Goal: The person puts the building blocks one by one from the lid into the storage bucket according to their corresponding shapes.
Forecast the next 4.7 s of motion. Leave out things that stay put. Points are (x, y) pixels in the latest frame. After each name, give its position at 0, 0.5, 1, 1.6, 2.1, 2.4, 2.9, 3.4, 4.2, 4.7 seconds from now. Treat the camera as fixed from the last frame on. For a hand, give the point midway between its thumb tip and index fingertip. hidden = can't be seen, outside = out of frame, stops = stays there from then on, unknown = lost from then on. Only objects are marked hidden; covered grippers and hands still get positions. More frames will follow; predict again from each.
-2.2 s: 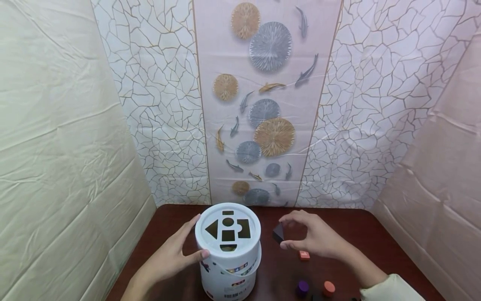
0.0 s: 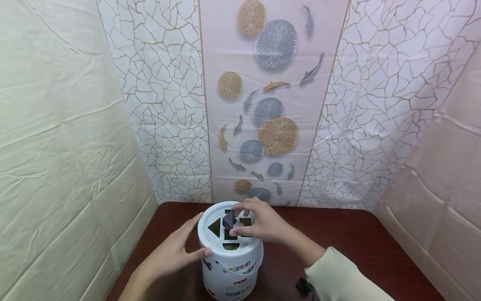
dark triangular block: (228, 220) (217, 222) (215, 225) hidden hidden hidden hidden hidden hidden hidden
right hand: (236, 220) (225, 222) (222, 224) (223, 224) (226, 224) (237, 226) (261, 222) (284, 223) (309, 246) (324, 270)

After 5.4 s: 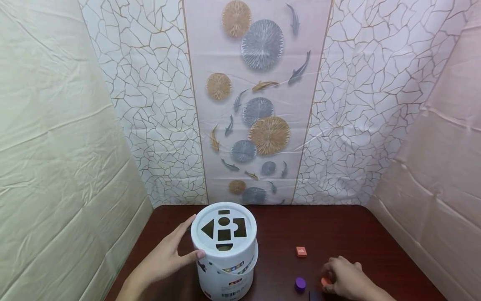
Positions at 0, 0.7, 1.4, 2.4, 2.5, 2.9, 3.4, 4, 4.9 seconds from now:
orange cylinder block: (325, 283) (323, 273) (315, 263) (291, 245) (288, 243) (274, 235) (254, 225) (234, 216) (222, 216)
right hand: (325, 280) (322, 271) (315, 260) (294, 242) (292, 239) (279, 231) (259, 221) (241, 214) (227, 215)

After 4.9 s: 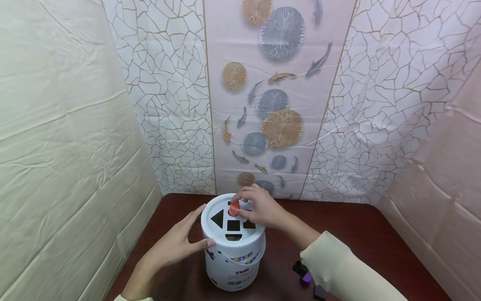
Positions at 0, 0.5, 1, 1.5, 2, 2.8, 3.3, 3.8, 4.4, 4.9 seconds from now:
orange square block: (310, 248) (310, 248) (310, 248) (310, 248) (310, 248) (310, 248) (308, 246) (310, 248) (311, 247) (310, 237)
right hand: (238, 207) (237, 208) (241, 208) (265, 211) (291, 221) (311, 238) (312, 245) (313, 247) (315, 247) (315, 238)

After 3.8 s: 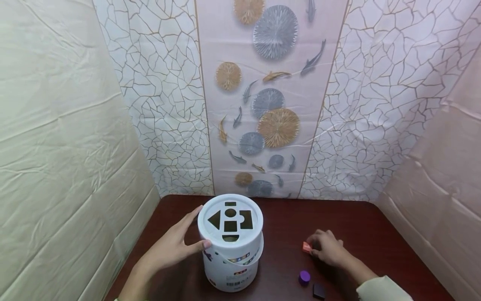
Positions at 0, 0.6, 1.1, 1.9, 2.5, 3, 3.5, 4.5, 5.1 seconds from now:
orange square block: (307, 247) (308, 246) (307, 237) (291, 223) (274, 219) (260, 218) (249, 219) (230, 225) hidden
right hand: (311, 247) (313, 246) (312, 237) (298, 223) (281, 217) (268, 217) (257, 218) (238, 224) (237, 223)

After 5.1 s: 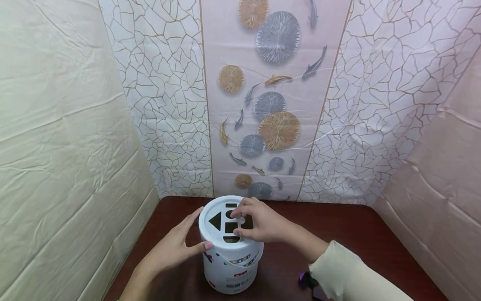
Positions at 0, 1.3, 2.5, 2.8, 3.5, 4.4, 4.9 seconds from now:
dark square block: (319, 295) (319, 295) (319, 295) (319, 295) (320, 291) (322, 279) (313, 260)
right hand: (238, 224) (282, 231) (316, 283) (317, 285) (318, 294) (323, 280) (314, 260)

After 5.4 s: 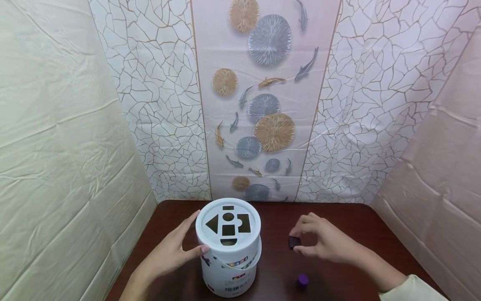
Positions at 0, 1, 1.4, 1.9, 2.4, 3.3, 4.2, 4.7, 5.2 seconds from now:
dark square block: (295, 242) (259, 229) (247, 229) (233, 228) (229, 228) hidden hidden hidden hidden
right hand: (296, 244) (262, 230) (250, 231) (236, 230) (231, 228) (233, 227) (291, 237) (306, 255) (304, 280)

